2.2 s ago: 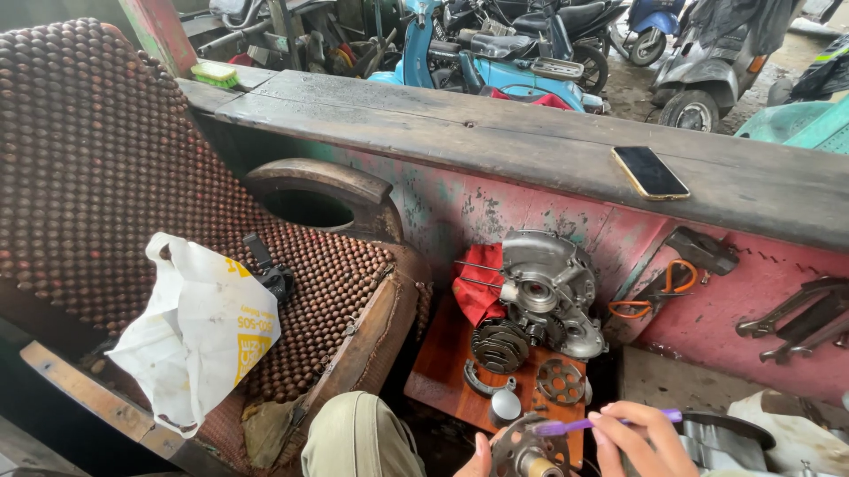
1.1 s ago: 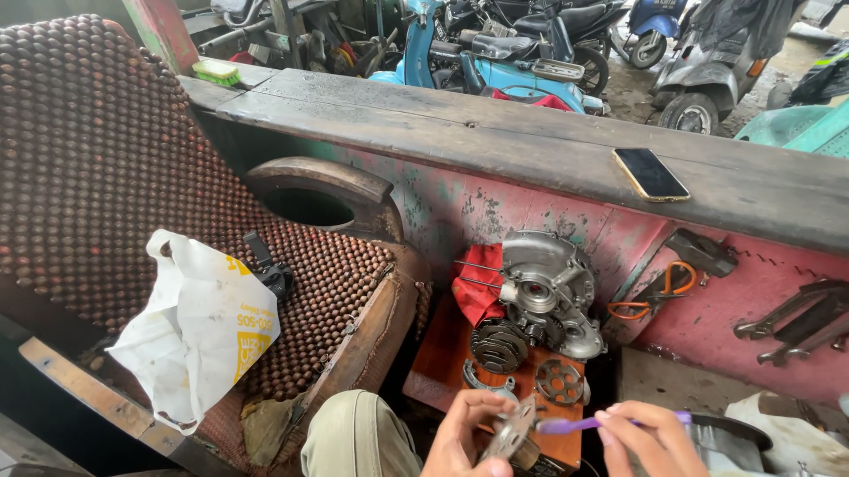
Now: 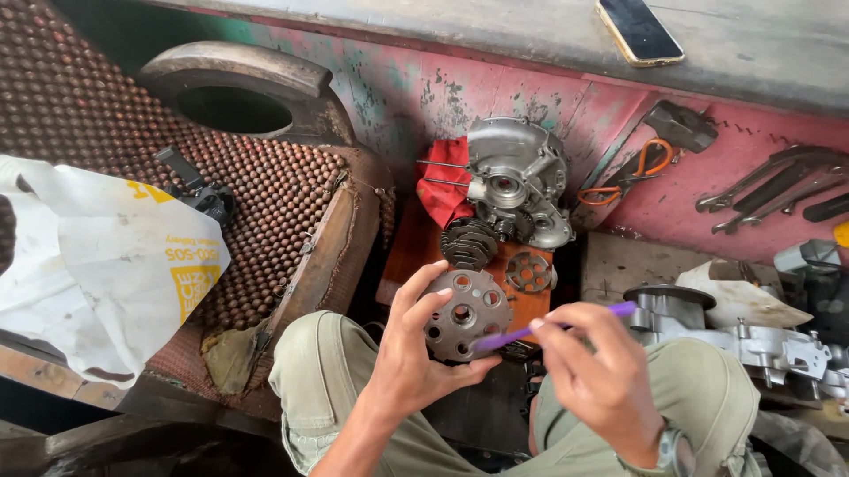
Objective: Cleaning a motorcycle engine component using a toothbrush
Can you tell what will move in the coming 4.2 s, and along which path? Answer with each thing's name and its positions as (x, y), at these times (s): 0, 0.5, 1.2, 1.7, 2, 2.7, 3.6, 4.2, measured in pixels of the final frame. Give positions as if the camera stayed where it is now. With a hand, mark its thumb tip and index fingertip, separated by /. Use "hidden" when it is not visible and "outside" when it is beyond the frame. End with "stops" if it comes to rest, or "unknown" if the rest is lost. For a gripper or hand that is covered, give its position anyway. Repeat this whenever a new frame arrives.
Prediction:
purple toothbrush: (553, 326) (566, 307) (563, 309) (541, 312) (535, 308) (533, 295) (510, 307) (516, 302)
left hand: (498, 358)/(447, 293) (496, 352)/(441, 297) (492, 351)/(428, 307) (497, 360)/(439, 316) (497, 363)/(438, 316) (499, 366)/(437, 307) (498, 371)/(431, 290) (497, 371)/(431, 293)
right hand: (551, 330)/(544, 321) (557, 317)/(547, 309) (558, 313)/(547, 305) (542, 313)/(530, 305) (537, 308)/(524, 301) (527, 304)/(510, 295) (506, 319)/(488, 308) (506, 318)/(488, 306)

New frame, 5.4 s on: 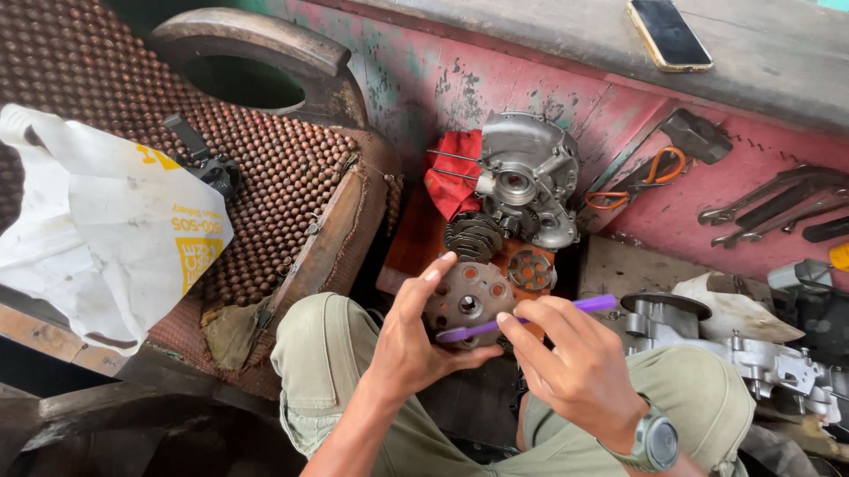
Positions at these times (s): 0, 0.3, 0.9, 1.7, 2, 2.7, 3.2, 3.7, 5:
purple toothbrush: (525, 319) (525, 322) (531, 330) (537, 330) (546, 328) (567, 306) (545, 322) (555, 317) (574, 285)
left hand: (500, 348)/(434, 277) (500, 345)/(437, 279) (495, 335)/(425, 275) (493, 340)/(426, 280) (491, 348)/(423, 285) (496, 357)/(425, 305) (492, 358)/(423, 307) (495, 359)/(427, 311) (500, 365)/(440, 322)
right hand: (520, 327)/(505, 320) (518, 329)/(506, 321) (528, 339)/(512, 329) (532, 333)/(523, 328) (545, 330)/(533, 322) (557, 316)/(543, 306) (545, 325)/(535, 317) (550, 317)/(538, 311) (566, 287)/(553, 282)

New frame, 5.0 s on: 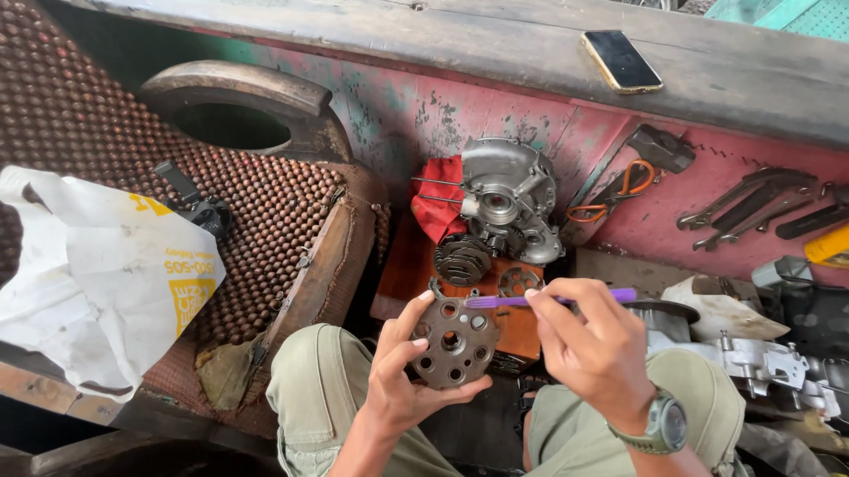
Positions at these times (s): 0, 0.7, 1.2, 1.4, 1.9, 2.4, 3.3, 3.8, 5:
round metal clutch plate with holes: (451, 342) (446, 338) (444, 336) (445, 339) (444, 343) (434, 344) (434, 338) (448, 343) (436, 336)
purple toothbrush: (549, 298) (570, 291) (540, 302) (536, 300) (504, 312) (519, 308) (523, 307) (495, 312) (502, 307)
left hand: (488, 383)/(424, 345) (483, 380)/(412, 341) (486, 365)/(415, 324) (488, 360)/(425, 339) (486, 357)/(420, 358) (484, 360)/(412, 358) (486, 366)/(402, 345) (493, 366)/(416, 349) (485, 363)/(404, 345)
right hand: (542, 301)/(529, 297) (569, 291)/(555, 284) (535, 303)/(521, 296) (527, 303)/(516, 296) (502, 311)/(495, 306) (517, 310)/(504, 301) (528, 310)/(517, 300) (510, 314)/(490, 304) (517, 311)/(494, 304)

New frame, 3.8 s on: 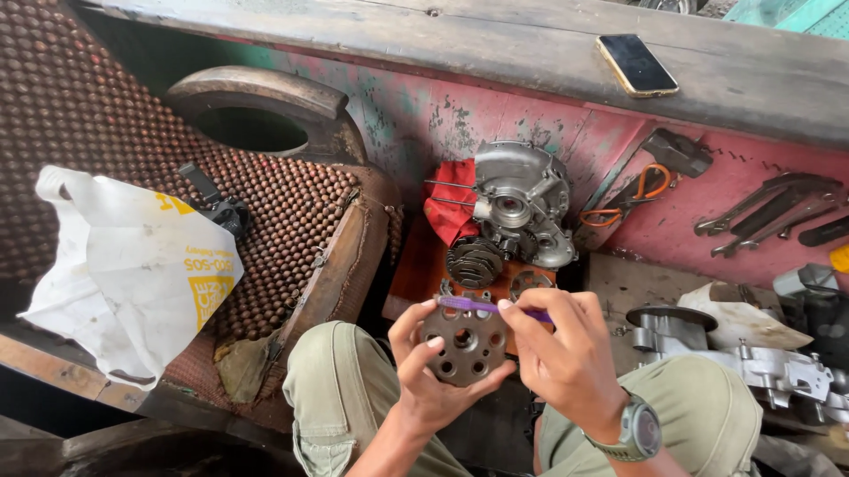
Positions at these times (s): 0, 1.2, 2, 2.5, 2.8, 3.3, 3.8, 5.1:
round metal clutch plate with holes: (464, 341) (452, 334) (456, 331) (455, 330) (446, 321) (451, 326) (443, 323) (445, 324)
purple toothbrush: (511, 311) (518, 307) (528, 304) (525, 305) (535, 316) (529, 311) (532, 318) (534, 317)
left hand: (508, 365)/(433, 345) (501, 362)/(421, 341) (504, 363)/(429, 340) (503, 362)/(422, 336) (495, 354)/(413, 325) (500, 358)/(419, 331) (496, 350)/(413, 332) (494, 353)/(410, 333)
right hand: (526, 314)/(506, 304) (533, 312)/(511, 304) (533, 309)/(518, 299) (538, 310)/(519, 302) (550, 318)/(526, 310) (544, 314)/(523, 304) (544, 321)/(521, 312) (533, 321)/(512, 310)

